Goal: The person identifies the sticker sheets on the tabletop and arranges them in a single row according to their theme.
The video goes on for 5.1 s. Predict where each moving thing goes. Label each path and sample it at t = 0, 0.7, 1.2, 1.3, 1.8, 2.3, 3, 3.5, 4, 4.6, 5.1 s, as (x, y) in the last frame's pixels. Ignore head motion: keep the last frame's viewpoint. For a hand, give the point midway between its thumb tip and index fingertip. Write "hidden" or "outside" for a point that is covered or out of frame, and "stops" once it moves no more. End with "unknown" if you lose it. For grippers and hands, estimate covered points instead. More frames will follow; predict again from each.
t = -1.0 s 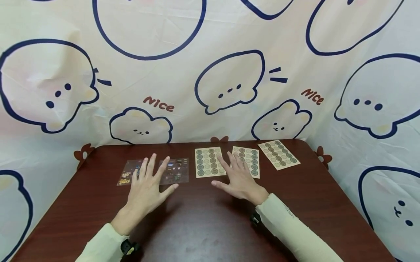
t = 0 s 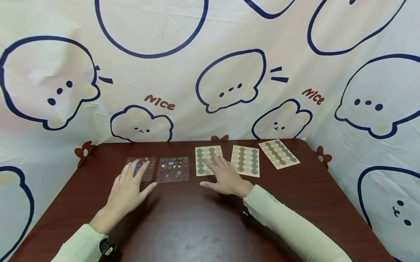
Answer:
clear sticker sheet with blue, pink and gold stickers: (138, 170) (138, 170) (138, 170) (138, 170) (138, 170) (138, 170) (138, 169) (137, 170) (133, 174) (131, 179) (128, 185)
left hand: (147, 173) (141, 175) (131, 175) (130, 174) (129, 172) (125, 169) (126, 167) (124, 170) (118, 176) (115, 181) (114, 186)
right hand: (197, 170) (188, 172) (180, 174) (179, 174) (175, 175) (168, 176) (162, 178) (161, 182) (160, 183) (158, 187) (151, 190)

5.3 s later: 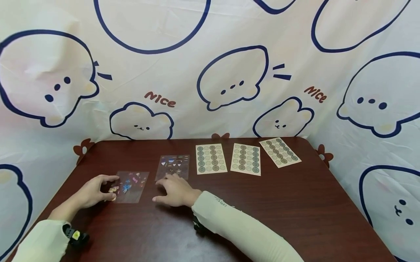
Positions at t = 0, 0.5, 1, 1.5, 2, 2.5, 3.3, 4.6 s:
clear sticker sheet with blue, pink and gold stickers: (127, 187) (127, 194) stops
left hand: (113, 187) (113, 192) (114, 196) (114, 196) (114, 197) (114, 194) stops
right hand: (150, 191) (145, 196) (140, 198) (136, 195) (135, 197) (135, 199) (136, 198) (135, 191)

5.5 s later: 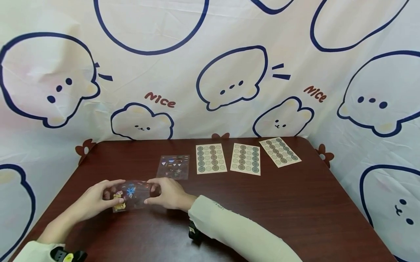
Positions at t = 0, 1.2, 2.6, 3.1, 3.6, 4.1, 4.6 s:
clear sticker sheet with blue, pink and gold stickers: (131, 195) (138, 208) stops
left hand: (122, 190) (131, 201) (132, 205) stops
right hand: (140, 192) (149, 206) stops

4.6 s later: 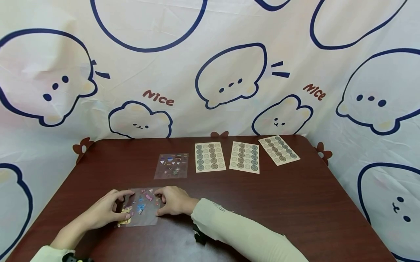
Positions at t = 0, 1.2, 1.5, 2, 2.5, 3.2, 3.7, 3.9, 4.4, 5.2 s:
left hand: (129, 205) (129, 201) (131, 195) (138, 187) (144, 179) (150, 174) (152, 170) (154, 168) (158, 166) (160, 165)
right hand: (150, 204) (151, 199) (156, 193) (162, 183) (168, 176) (175, 170) (176, 168) (176, 168) (179, 166) (178, 165)

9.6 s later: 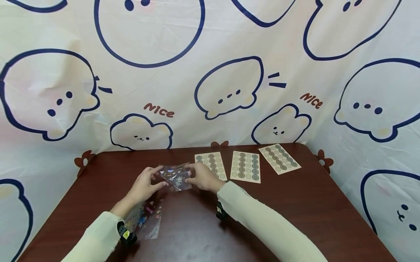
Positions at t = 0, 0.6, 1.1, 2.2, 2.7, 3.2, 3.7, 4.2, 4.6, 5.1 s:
clear sticker sheet with small heart and gem stickers: (176, 178) (175, 178) (178, 180) (180, 189) (182, 194) (185, 197) (184, 199) (184, 203) (182, 207) (183, 213)
left hand: (160, 174) (159, 177) (161, 179) (162, 184) (164, 188) (167, 192) (166, 194) (167, 198) (166, 202) (167, 207)
right hand: (180, 174) (181, 176) (183, 177) (186, 188) (189, 191) (192, 195) (191, 197) (192, 201) (191, 206) (192, 211)

